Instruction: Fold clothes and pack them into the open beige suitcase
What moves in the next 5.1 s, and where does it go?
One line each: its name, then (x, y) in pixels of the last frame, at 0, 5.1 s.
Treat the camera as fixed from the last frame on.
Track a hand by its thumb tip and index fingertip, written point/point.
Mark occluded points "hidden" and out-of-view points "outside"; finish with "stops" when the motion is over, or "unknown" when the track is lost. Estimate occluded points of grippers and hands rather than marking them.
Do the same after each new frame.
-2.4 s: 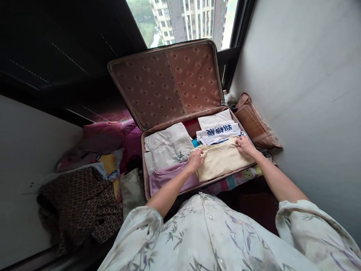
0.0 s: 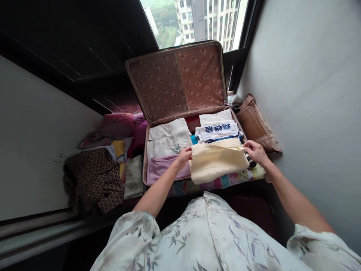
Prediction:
cream printed T-shirt: (218, 161) outside

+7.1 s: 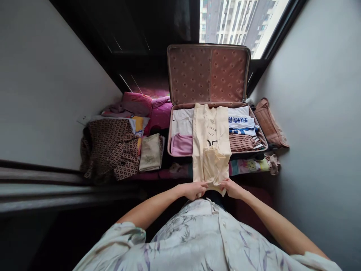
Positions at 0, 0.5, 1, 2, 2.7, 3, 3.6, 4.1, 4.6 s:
cream printed T-shirt: (211, 147) (211, 136) (214, 143) (214, 141) (212, 139) (211, 139) (209, 136) (209, 140) (210, 150)
left hand: (202, 201)/(204, 196) (210, 159)/(208, 160) (200, 166)/(201, 160) (219, 176)/(222, 178) (194, 162)/(195, 165) (188, 164)/(191, 168) (184, 154)/(186, 155) (198, 168)/(195, 165) (195, 184)/(196, 182)
right hand: (225, 192)/(223, 194) (216, 165)/(220, 160) (235, 167)/(231, 164) (244, 174)/(241, 172) (224, 166)/(227, 164) (226, 161)/(225, 163) (224, 161)/(224, 164) (219, 170)/(219, 169) (229, 180)/(227, 180)

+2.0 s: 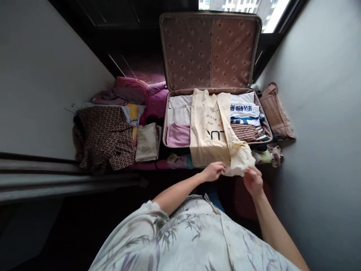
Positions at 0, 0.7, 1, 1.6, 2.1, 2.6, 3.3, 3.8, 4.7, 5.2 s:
cream printed T-shirt: (213, 131) (211, 129) (210, 129) (208, 126) (208, 130) (209, 141) (210, 129) (209, 124) (207, 119) (204, 122)
left hand: (217, 168)/(220, 170) (192, 153)/(193, 157) (184, 156)/(188, 160) (181, 145)/(183, 146) (195, 159)/(193, 156) (191, 176)/(192, 174) (189, 141)/(189, 144) (187, 145)/(189, 146) (188, 135)/(189, 133) (219, 130)/(216, 130)
right hand: (244, 168)/(241, 166) (223, 158)/(227, 156) (225, 153)/(225, 155) (223, 152)/(223, 155) (218, 162)/(217, 161) (228, 174)/(226, 172) (226, 170)/(227, 171) (198, 95)/(197, 91) (208, 88)/(207, 88) (222, 101)/(221, 100)

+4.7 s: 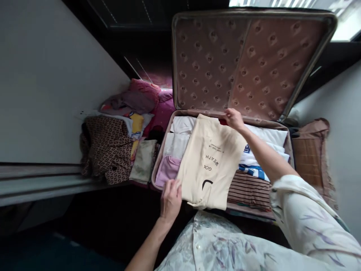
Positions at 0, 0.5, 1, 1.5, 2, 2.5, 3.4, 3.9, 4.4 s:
left hand: (179, 186)/(182, 181) (224, 180)/(220, 179) (224, 175)/(222, 172) (234, 178)/(234, 178) (236, 187)/(235, 187) (233, 185)/(234, 182) (224, 184)/(222, 174) (229, 207)/(230, 208) (224, 165)/(223, 164)
right hand: (224, 115)/(223, 114) (239, 133)/(239, 131) (234, 127)/(235, 124) (251, 129)/(250, 129) (245, 142)/(244, 144) unknown

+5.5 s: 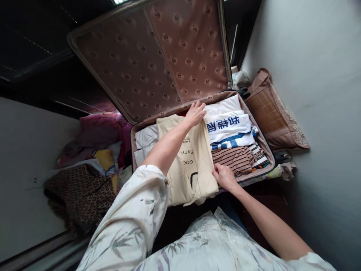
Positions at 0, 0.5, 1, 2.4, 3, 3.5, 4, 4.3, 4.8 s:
cream printed T-shirt: (187, 160) (187, 158) (191, 162) (190, 201) (190, 200) (193, 195) (191, 197) (191, 198) (190, 194)
left hand: (203, 115)/(205, 118) (171, 192)/(175, 196) (188, 206)/(185, 196) (200, 250)/(198, 245) (193, 252)/(192, 236) (192, 237)/(189, 232) (187, 205)/(187, 206) (179, 210)/(173, 204) (189, 240)/(192, 219)
right hand: (214, 171)/(214, 173) (228, 205)/(227, 202) (208, 204)/(210, 196) (220, 254)/(220, 250) (222, 246)/(222, 244) (223, 247)/(223, 243) (223, 249)/(224, 244) (223, 251)/(223, 244) (222, 264)/(224, 250)

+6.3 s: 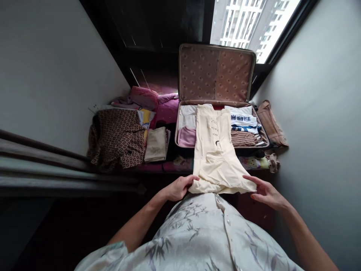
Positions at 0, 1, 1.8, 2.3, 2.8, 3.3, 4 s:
cream printed T-shirt: (216, 152) (213, 125) stops
right hand: (249, 192)/(241, 177) (225, 117)/(226, 119) (224, 117)/(224, 117) (227, 114)/(230, 113) (228, 130)/(228, 133) (230, 128)/(229, 131) (225, 123)/(227, 125)

